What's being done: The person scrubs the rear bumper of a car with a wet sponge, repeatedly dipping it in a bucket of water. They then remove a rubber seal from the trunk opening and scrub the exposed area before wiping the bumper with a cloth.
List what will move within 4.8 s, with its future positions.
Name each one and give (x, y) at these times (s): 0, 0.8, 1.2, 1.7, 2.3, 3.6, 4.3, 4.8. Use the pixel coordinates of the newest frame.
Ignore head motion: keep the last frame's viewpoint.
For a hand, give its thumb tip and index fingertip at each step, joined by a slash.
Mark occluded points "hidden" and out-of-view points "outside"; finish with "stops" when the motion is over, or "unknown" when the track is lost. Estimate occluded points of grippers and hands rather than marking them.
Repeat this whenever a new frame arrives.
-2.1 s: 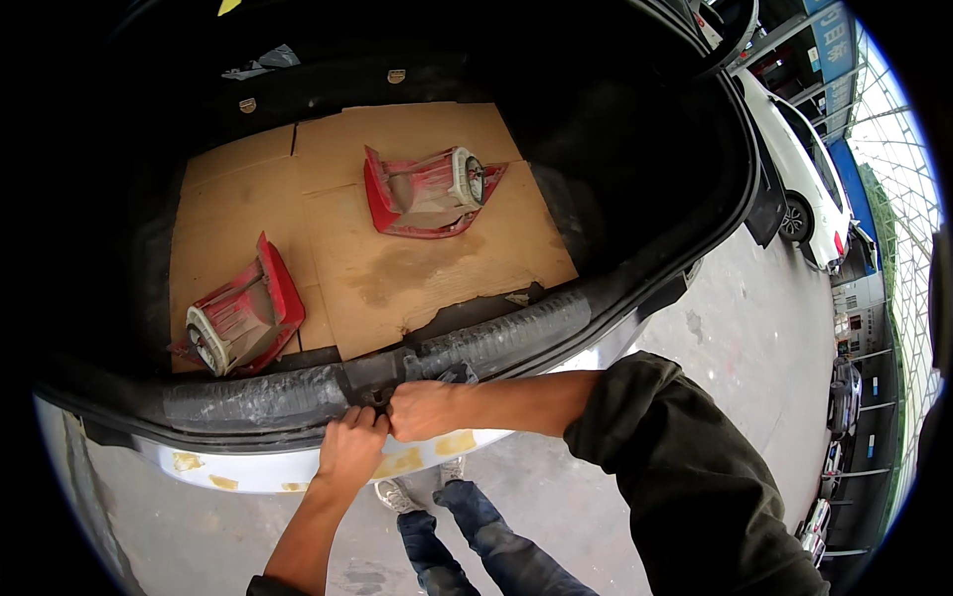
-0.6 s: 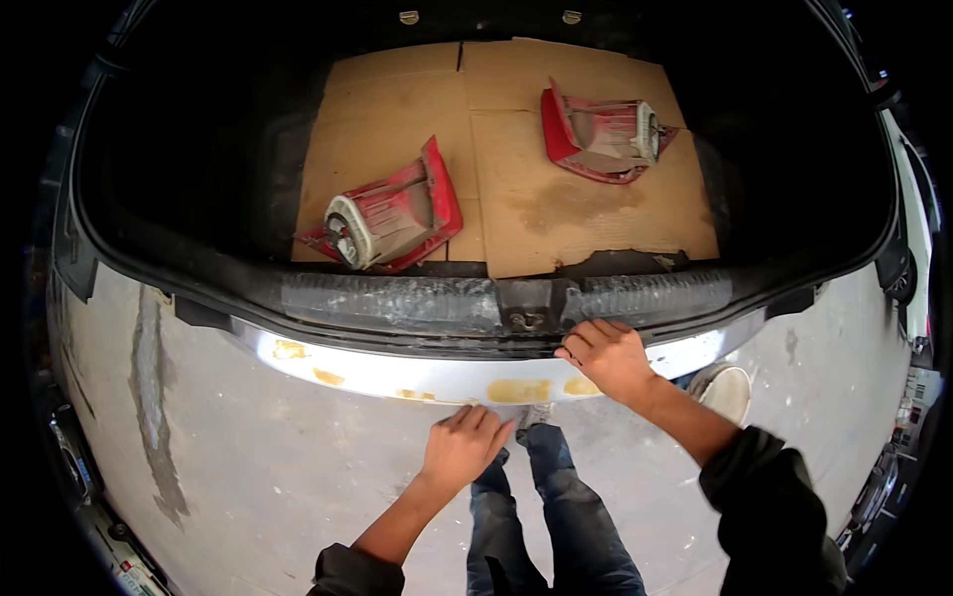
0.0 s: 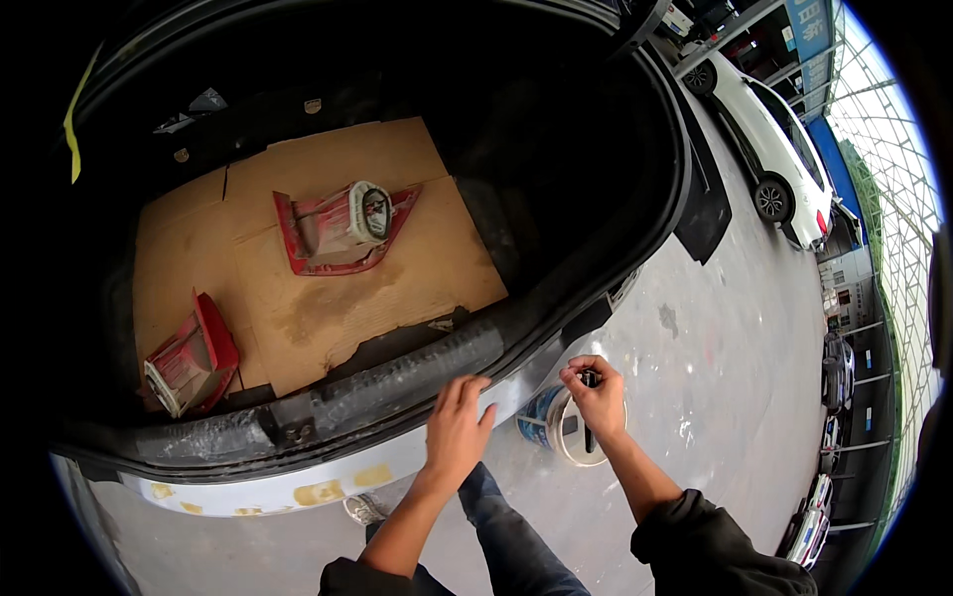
black rubber trunk seal: (305, 454) (343, 445) (329, 450) (322, 457) (331, 449) (441, 547) outside outside
black sandpaper sheet: (590, 410) (563, 266) (567, 244) (567, 226) (597, 233) (730, 359) (685, 420) (751, 460)
left hand: (493, 408)/(485, 383) (554, 330)/(525, 325) (542, 335)/(527, 332) (566, 308)/(546, 314) (577, 330)/(570, 334) (457, 514)/(433, 500) outside outside
right hand: (561, 372)/(568, 370) (554, 313)/(550, 306) (561, 311)/(564, 309) (583, 300)/(582, 297) (606, 309)/(607, 306) (630, 436)/(630, 422) (584, 509)/(564, 502) (646, 505)/(642, 497)

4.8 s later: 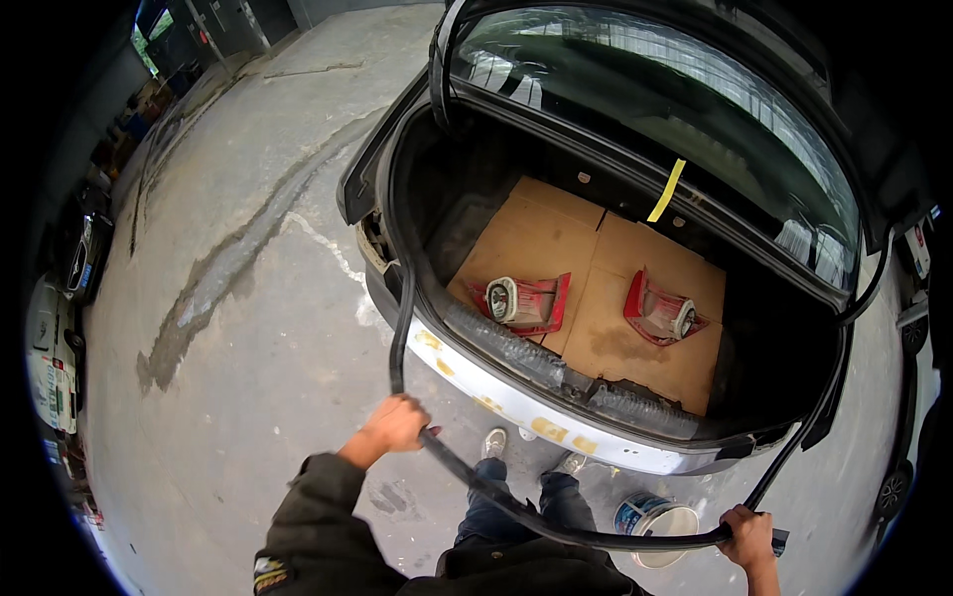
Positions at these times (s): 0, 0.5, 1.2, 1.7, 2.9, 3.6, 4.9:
black rubber trunk seal: (529, 520) (523, 519) (641, 305) (630, 269) (589, 282) (617, 295) (617, 295)
black sandpaper sheet: (776, 541) (770, 515) (760, 480) hidden hidden (679, 491) (602, 590)
yellow tape strip: (667, 191) (667, 191) (667, 191) (667, 191) (667, 191) (666, 194) (592, 505)
left hand: (432, 434)/(412, 431) (405, 455)/(375, 460) (543, 312)/(521, 296) (605, 253)/(593, 229) (567, 283)/(566, 280) (648, 215)/(643, 219) (632, 533)/(629, 525)
right hand: (723, 537)/(727, 527) (751, 464)/(756, 475) (706, 458)/(722, 449) (705, 316)/(724, 311) (720, 405)/(716, 407) (700, 445)/(699, 441) (641, 562)/(637, 561)

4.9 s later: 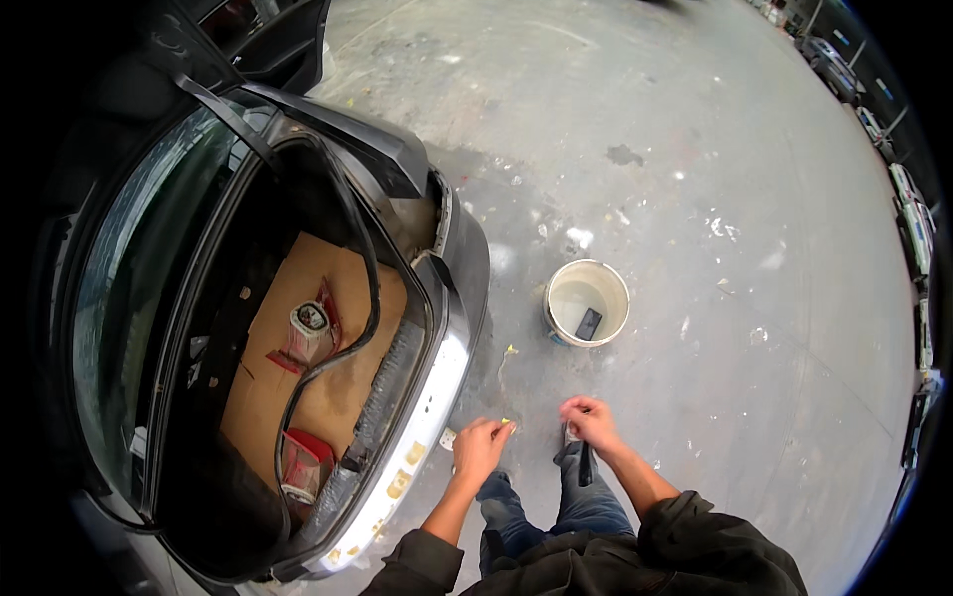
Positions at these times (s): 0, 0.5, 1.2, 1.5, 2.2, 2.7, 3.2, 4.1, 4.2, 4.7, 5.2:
black sandpaper sheet: (585, 459) (625, 422) (556, 406) (564, 385) (589, 328) (543, 290) (518, 256) (434, 293) (433, 296) (461, 301) (466, 260)
yellow tape strip: (508, 425) (520, 405) stops
left hand: (509, 429)/(501, 429) (531, 411)/(528, 402) (549, 402)/(549, 404) (551, 383)/(547, 384) (461, 371)/(463, 348) (472, 307)/(470, 281) (454, 279)/(451, 252) (471, 379)/(463, 352) (470, 380)/(461, 353) (468, 387)/(461, 364) (472, 381)/(466, 357)
right hand: (560, 409)/(559, 412) (612, 376)/(610, 379) (548, 366)/(541, 365) (566, 379)/(561, 377) (586, 324)/(586, 325) (547, 279)/(534, 285) (514, 260)/(507, 254) (445, 282)/(424, 265) (445, 284)/(422, 268) (466, 310)/(445, 293) (471, 266)/(466, 251)

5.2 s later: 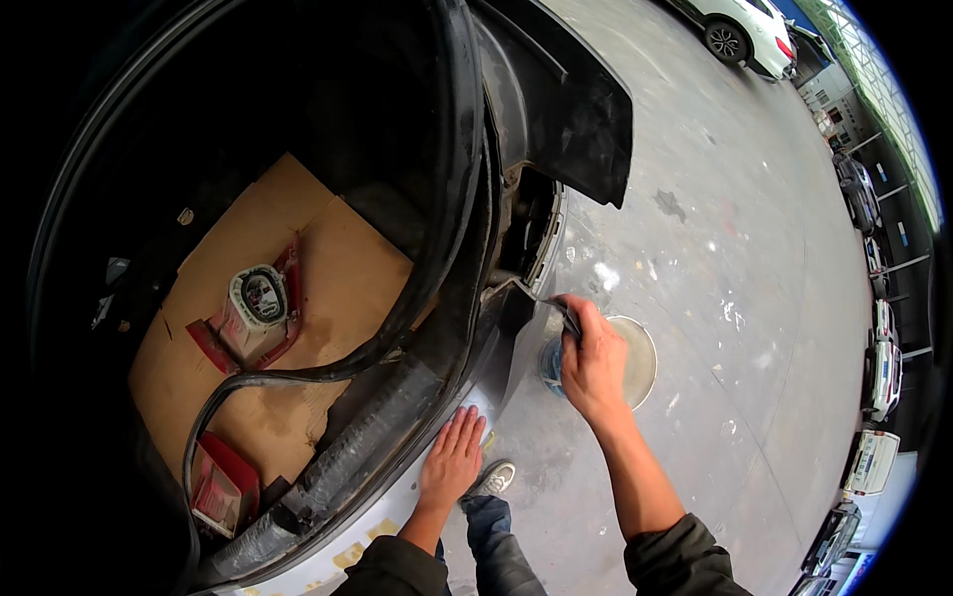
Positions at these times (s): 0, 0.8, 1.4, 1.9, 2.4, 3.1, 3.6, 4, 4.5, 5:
black sandpaper sheet: (563, 314) (545, 306) (580, 356) (604, 346) (565, 329) (502, 367) (490, 366) (487, 370) (527, 366) (510, 350)
right hand: (568, 327)/(567, 299) (543, 325)/(531, 291) (519, 320)/(511, 284) (527, 317)/(518, 282) (522, 337)/(511, 307) (500, 301)/(496, 313) (499, 297)/(498, 313) (497, 296)/(499, 317) (532, 298)/(533, 306) (515, 283)/(522, 279)

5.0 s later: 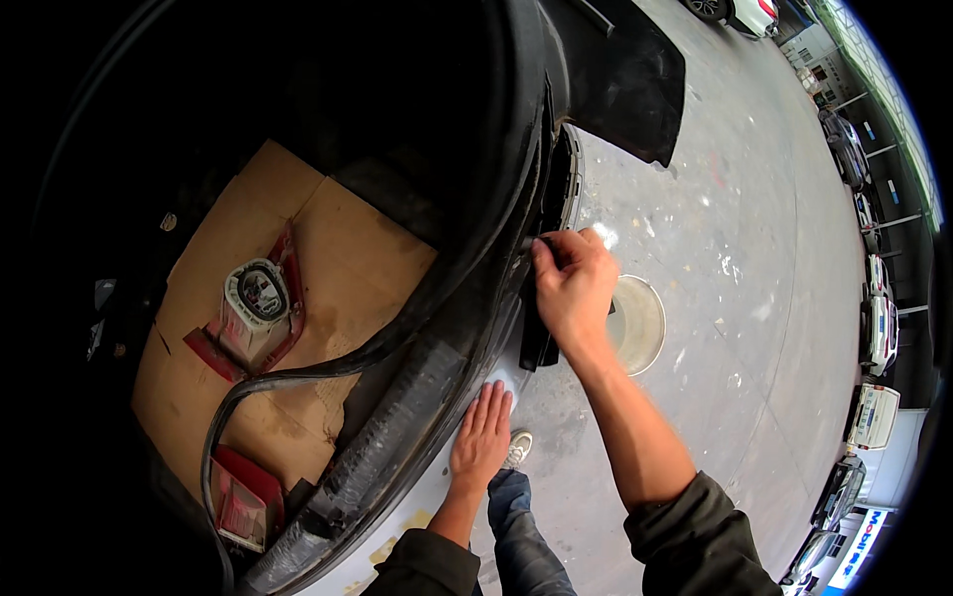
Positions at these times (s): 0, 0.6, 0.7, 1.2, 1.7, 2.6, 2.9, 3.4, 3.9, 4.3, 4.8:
black sandpaper sheet: (536, 320) (520, 325) (498, 319) (510, 335) (555, 357) (554, 346) (548, 332) (562, 363) (568, 272) (551, 280) (573, 275)
right hand: (535, 250)/(541, 245) (539, 260)/(537, 268) (536, 259)/(532, 267) (513, 266)/(516, 271) (558, 297)/(560, 296) (531, 244)/(541, 237) (533, 247)/(543, 243) (557, 289)/(555, 296) (568, 288)/(563, 261) (565, 308)/(550, 258) (554, 296)/(546, 247)

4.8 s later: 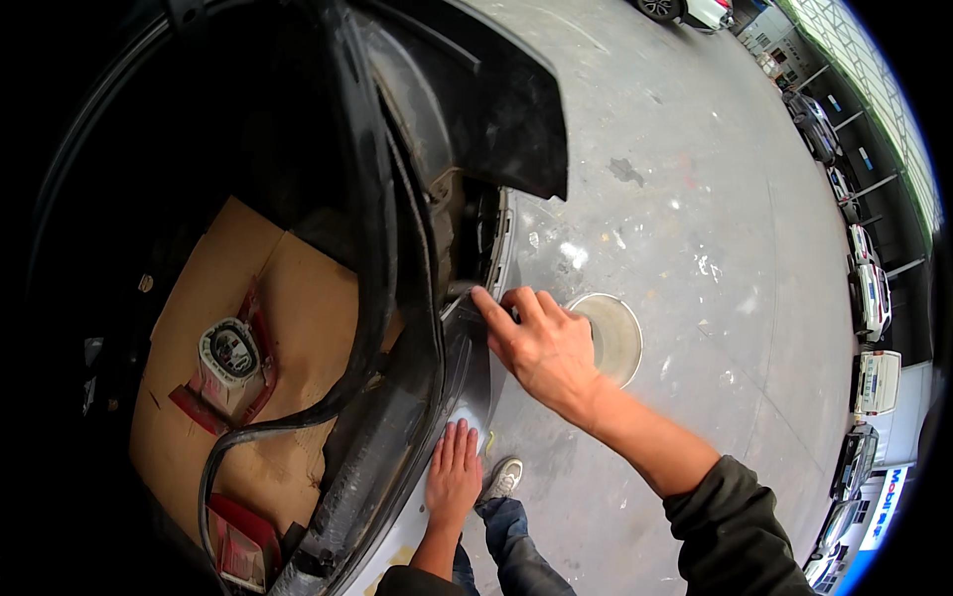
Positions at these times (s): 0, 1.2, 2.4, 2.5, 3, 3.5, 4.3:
black sandpaper sheet: (511, 313) (536, 337) (596, 418) (618, 407) (559, 370) (591, 347) (573, 242)
left hand: (474, 461)/(467, 430) (476, 458)/(468, 428) (473, 460)/(466, 430) (470, 461)/(463, 432) (450, 490)/(439, 466) (458, 478)/(448, 454) (489, 352)/(492, 307)
right hand: (496, 336)/(478, 290) (535, 355)/(520, 321) (590, 414)/(590, 386) (612, 406)/(612, 387) (559, 364)/(555, 359) (590, 330)/(586, 338) (588, 222)/(545, 230)

